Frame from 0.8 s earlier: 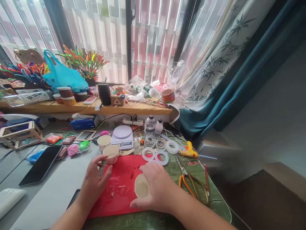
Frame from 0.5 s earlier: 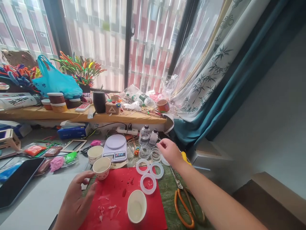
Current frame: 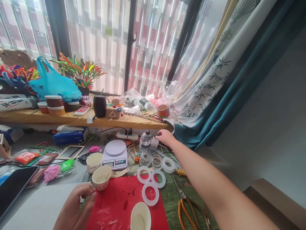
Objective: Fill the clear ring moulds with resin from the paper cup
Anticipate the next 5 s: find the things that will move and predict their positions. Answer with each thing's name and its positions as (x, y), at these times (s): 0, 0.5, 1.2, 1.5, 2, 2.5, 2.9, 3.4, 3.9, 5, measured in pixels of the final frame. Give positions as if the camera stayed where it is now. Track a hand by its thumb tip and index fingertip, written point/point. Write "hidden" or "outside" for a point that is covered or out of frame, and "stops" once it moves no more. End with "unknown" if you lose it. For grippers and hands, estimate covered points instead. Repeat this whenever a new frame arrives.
small clear plastic bottle: (154, 144) (153, 149) (119, 210) (122, 210) (117, 210) (120, 209) (118, 210) (115, 211) (115, 216) (123, 218)
black bottle cap: (156, 136) (156, 138) (136, 196) (141, 198) (133, 197) (143, 200) (164, 192) (175, 199) (178, 200) (178, 200)
left hand: (91, 195)/(90, 196) (105, 196)/(105, 196) (123, 215)/(120, 193) (124, 218)/(123, 193) (121, 219)/(123, 193) (123, 221)/(125, 198) (118, 222)/(119, 197) (116, 222)/(116, 197) (116, 227)/(119, 201) (109, 222)/(128, 204)
right hand: (154, 136)/(156, 133) (155, 141)/(158, 140) (124, 206)/(136, 198) (129, 206)/(141, 200) (134, 210)/(136, 204) (138, 209)/(136, 201) (162, 198)/(159, 194) (176, 205)/(170, 191) outside/(158, 201) outside/(140, 209)

